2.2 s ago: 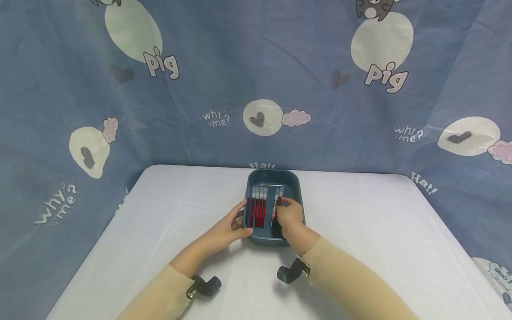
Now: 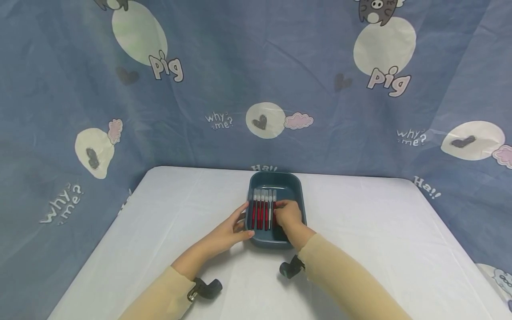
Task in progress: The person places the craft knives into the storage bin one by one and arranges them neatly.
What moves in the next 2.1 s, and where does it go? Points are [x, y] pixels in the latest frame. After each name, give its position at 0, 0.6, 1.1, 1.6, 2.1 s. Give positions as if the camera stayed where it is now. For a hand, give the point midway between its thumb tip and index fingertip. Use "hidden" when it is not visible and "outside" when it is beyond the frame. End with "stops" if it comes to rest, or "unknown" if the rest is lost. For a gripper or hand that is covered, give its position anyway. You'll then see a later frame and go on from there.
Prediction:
left hand: [244, 215] [244, 215] [243, 215] [242, 215] [223, 214]
right hand: [268, 207] [269, 204] [268, 204] [270, 197] [305, 187]

